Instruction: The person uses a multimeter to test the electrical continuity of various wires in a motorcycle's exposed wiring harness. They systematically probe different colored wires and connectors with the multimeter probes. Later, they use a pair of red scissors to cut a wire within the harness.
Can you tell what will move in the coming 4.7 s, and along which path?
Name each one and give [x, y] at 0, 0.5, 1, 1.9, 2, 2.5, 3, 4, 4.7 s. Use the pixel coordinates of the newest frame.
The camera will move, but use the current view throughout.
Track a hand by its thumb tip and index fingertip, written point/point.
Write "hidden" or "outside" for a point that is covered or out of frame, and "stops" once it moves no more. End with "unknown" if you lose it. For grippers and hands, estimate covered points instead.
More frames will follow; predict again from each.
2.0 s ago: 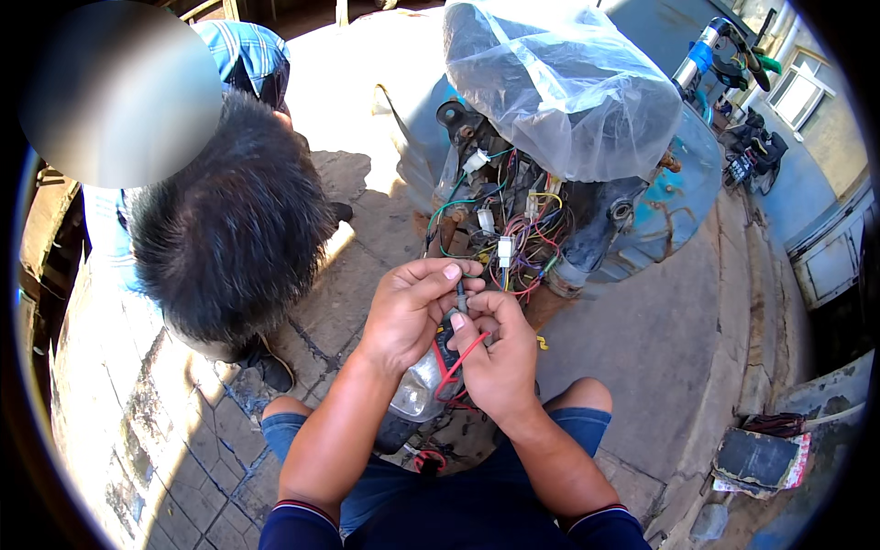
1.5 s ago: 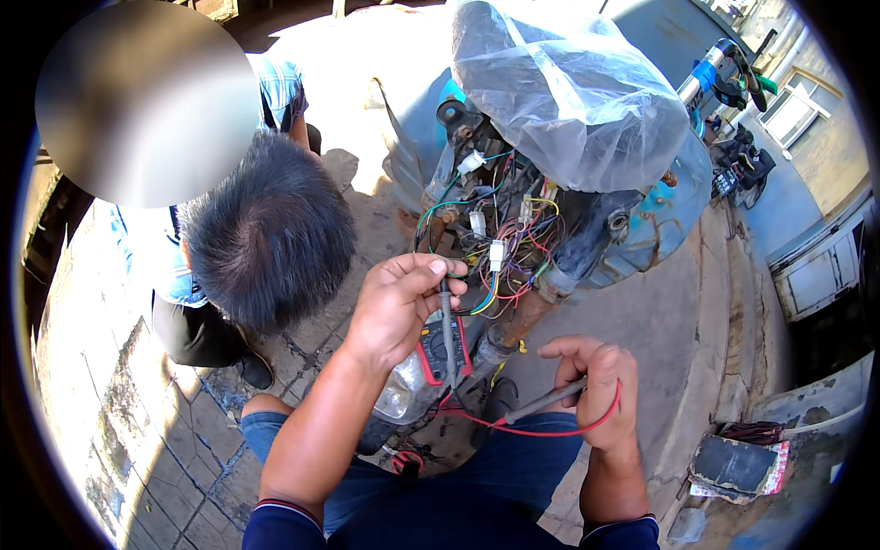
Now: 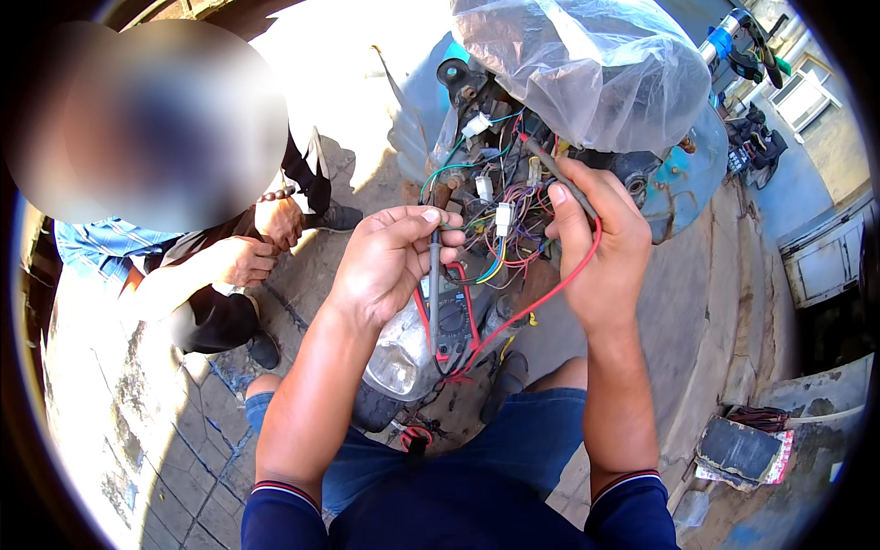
grey multimeter probe with black lead: [435, 282] [430, 280] [434, 282] [495, 367] [506, 393] [498, 411] hidden hidden hidden
grey multimeter probe with red lead: [557, 173] [555, 175] [566, 175] [539, 352] [547, 384] hidden hidden hidden hidden
white plug with short green and yellow wires: [470, 129] [470, 129] [470, 129] [470, 129] [470, 129] [470, 129] [470, 129] [452, 125] [466, 114]
left hand: [429, 212]/[450, 216] [426, 213]/[446, 216] [431, 215]/[448, 219] [442, 224]/[456, 223] [429, 219]/[443, 216] [367, 228]/[370, 219] [406, 178]/[414, 177] [365, 149]/[376, 157] [372, 123]/[383, 138]
right hand: [560, 194]/[563, 169] [559, 195]/[561, 169] [569, 206]/[573, 177] [509, 403]/[526, 385] [519, 425]/[532, 411] [498, 424]/[496, 404] [479, 425]/[474, 410] [470, 431]/[466, 408] [434, 152]/[417, 151]

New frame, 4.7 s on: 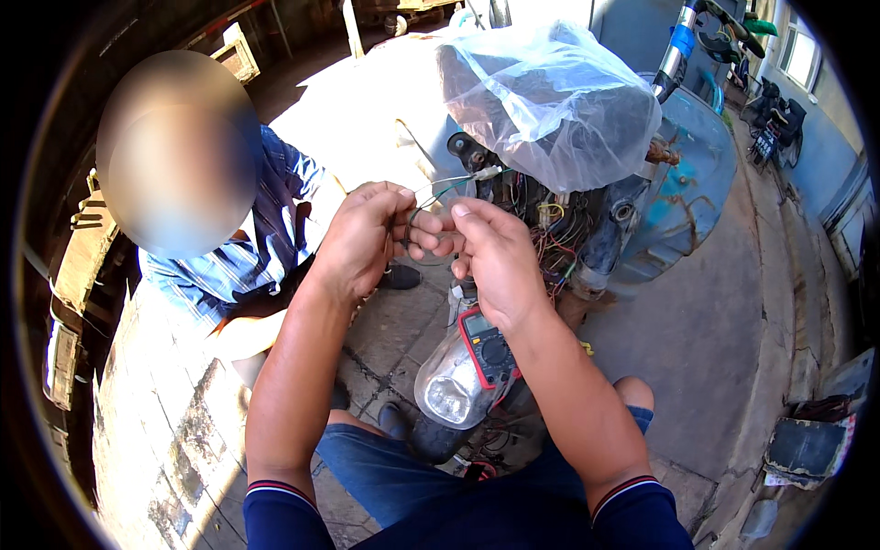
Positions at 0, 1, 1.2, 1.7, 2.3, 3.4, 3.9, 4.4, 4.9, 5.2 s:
red-handled scissors: [480, 469] [480, 469] [480, 469] [480, 469] [480, 469] [480, 469] [480, 469] [479, 485] [483, 489] [486, 491]
white plug with short green and yellow wires: [477, 176] [471, 191] [481, 195] [479, 200] [427, 245] hidden hidden [322, 291] stops
small white socket connector: [492, 170] [487, 177] [497, 185] [494, 190] [485, 180] [500, 195] stops
left hand: [405, 195]/[416, 206] [482, 165]/[486, 176] [494, 170]/[495, 179] [490, 167]/[490, 172] [482, 162]/[485, 163] [484, 187]/[482, 181] [362, 369]/[359, 356] [372, 403]/[360, 391] [374, 412]/[366, 402] [372, 409]/[365, 401]
right hand: [457, 212]/[444, 212] [435, 238]/[429, 248] [448, 233]/[436, 237] [484, 204]/[460, 218] [431, 266]/[413, 290] [686, 406]/[682, 401] [515, 485]/[520, 481] [483, 480]/[488, 471] [478, 470]/[482, 464] [480, 481]/[482, 478]

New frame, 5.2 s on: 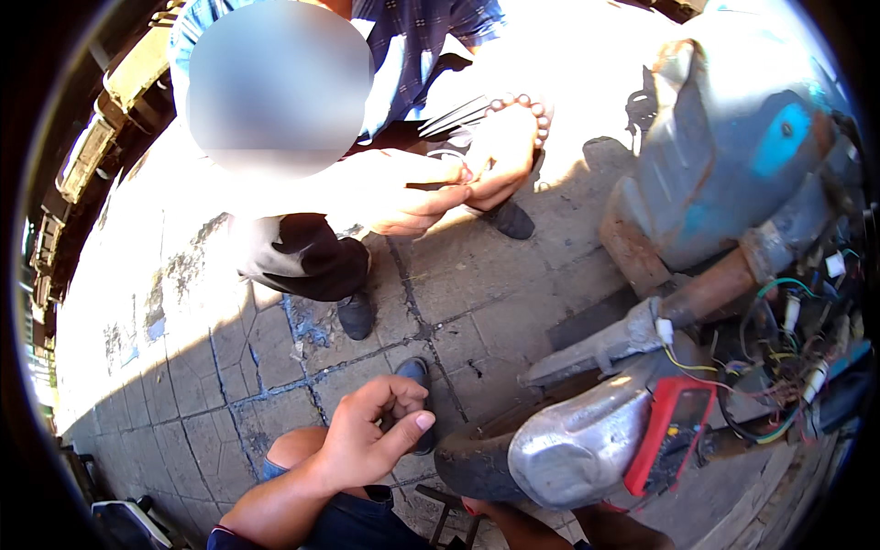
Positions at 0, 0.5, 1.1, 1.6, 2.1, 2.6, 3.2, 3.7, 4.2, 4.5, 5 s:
red-handled scissors: [470, 507] outside outside hidden hidden [844, 369] [826, 440] hidden hidden hidden hidden
small white socket connector: [835, 265] [835, 265] [835, 265] [834, 240] [858, 207] [850, 199] [834, 187] hidden hidden hidden hidden
green harness wire: [781, 282] [781, 282] [781, 282] [781, 282] [781, 282] [781, 282] [781, 282] [781, 282] [781, 282] [799, 262] [806, 245]
left hand: [430, 419]/[422, 396] outside/[486, 534] outside [817, 256]/[803, 214] [840, 217]/[835, 182] [837, 193]/[844, 182] [789, 193]/[801, 171] [542, 360]/[551, 318] [772, 326]/[755, 326] [796, 272]/[786, 284] [803, 256]/[797, 248]
right hand: [469, 490]/[471, 486] outside outside outside unknown

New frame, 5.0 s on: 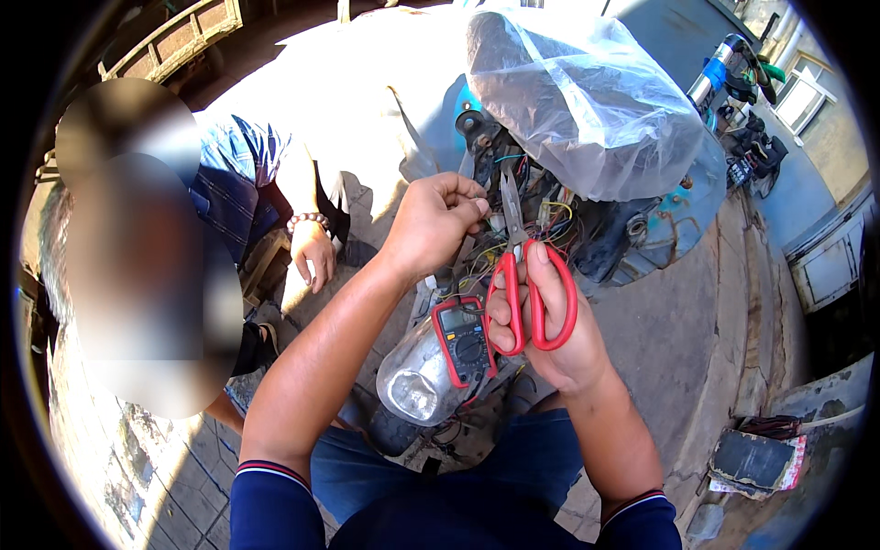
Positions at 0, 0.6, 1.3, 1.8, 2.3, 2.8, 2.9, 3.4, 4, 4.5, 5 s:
red-handled scissors: [524, 264] [529, 250] [570, 258] [589, 279] [573, 265] [576, 262] [578, 261] [571, 259] [565, 259] [570, 255] [579, 251]
green harness wire: [488, 192] [505, 161] hidden hidden [554, 156] [560, 153] [560, 151] hidden hidden hidden [470, 209]
left hand: [481, 203]/[482, 199] [490, 192]/[491, 179] [521, 161]/[534, 158] [538, 167]/[543, 159] [537, 165]/[543, 157] [546, 161]/[551, 157] [550, 160]/[553, 159] [550, 157]/[553, 157] [551, 154]/[554, 156] [544, 155]/[553, 153] [535, 157]/[543, 154]
right hand: [542, 243]/[504, 282] [535, 223]/[509, 269] [606, 238]/[547, 278] [588, 272]/[569, 294] [549, 272]/[577, 280] [555, 271]/[582, 276] [555, 272]/[586, 274] [550, 263]/[567, 276] [553, 251]/[554, 282] [598, 227]/[551, 271] [623, 233]/[555, 257]

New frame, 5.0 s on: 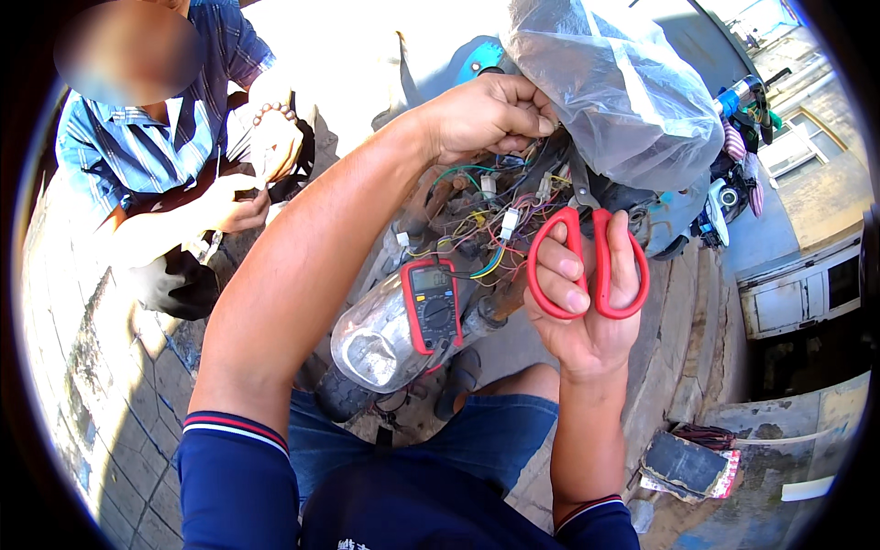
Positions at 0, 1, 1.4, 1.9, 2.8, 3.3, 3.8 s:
red-handled scissors: [586, 227] [534, 417] [540, 420] hidden hidden hidden hidden
green harness wire: [461, 170] [461, 170] [461, 170] [487, 164] [535, 153] [549, 148] [553, 144]
left hand: [551, 129]/[558, 129] [440, 154]/[433, 146] [434, 172]/[427, 176] [492, 184]/[484, 195] [514, 168]/[513, 162] [532, 159]/[538, 153] [536, 157]/[538, 149]
right hand: [627, 219]/[565, 227] [527, 417]/[529, 425] [546, 410]/[550, 413] [609, 337]/[608, 335] [551, 143]/[556, 141] [554, 155]/[558, 147] [562, 149]/[564, 130]

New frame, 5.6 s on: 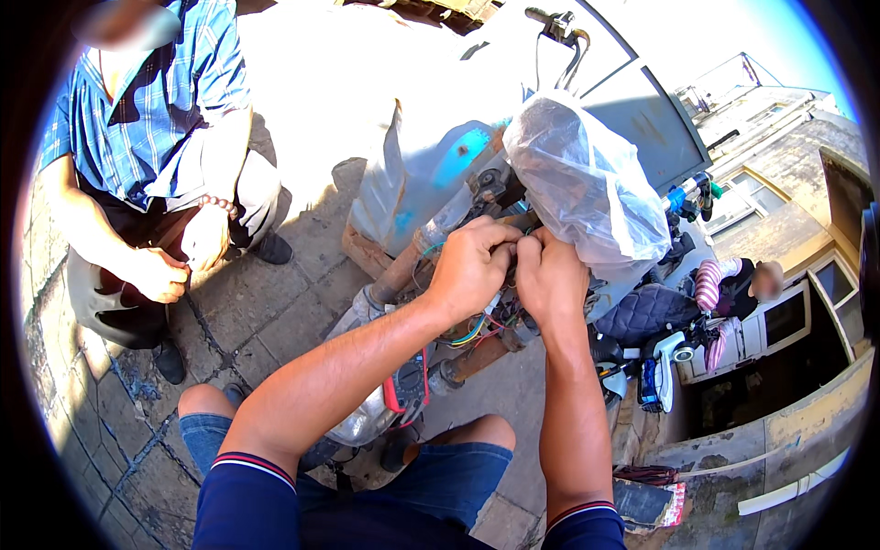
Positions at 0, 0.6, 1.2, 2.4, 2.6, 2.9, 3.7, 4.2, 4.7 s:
left hand: [509, 247]/[518, 238] [510, 245]/[515, 237] [509, 245]/[512, 236] [509, 233]/[503, 239] [501, 231]/[497, 235] [484, 218]/[479, 226] [475, 224]/[473, 237] [462, 216]/[452, 222] [364, 291]/[361, 290]
right hand: [532, 239]/[533, 241] [531, 249]/[534, 240] [532, 247]/[535, 237] [543, 392]/[546, 379] [537, 397]/[540, 384] [529, 408]/[535, 395] [523, 419]/[527, 407] [495, 476]/[480, 476] [497, 482]/[480, 482]

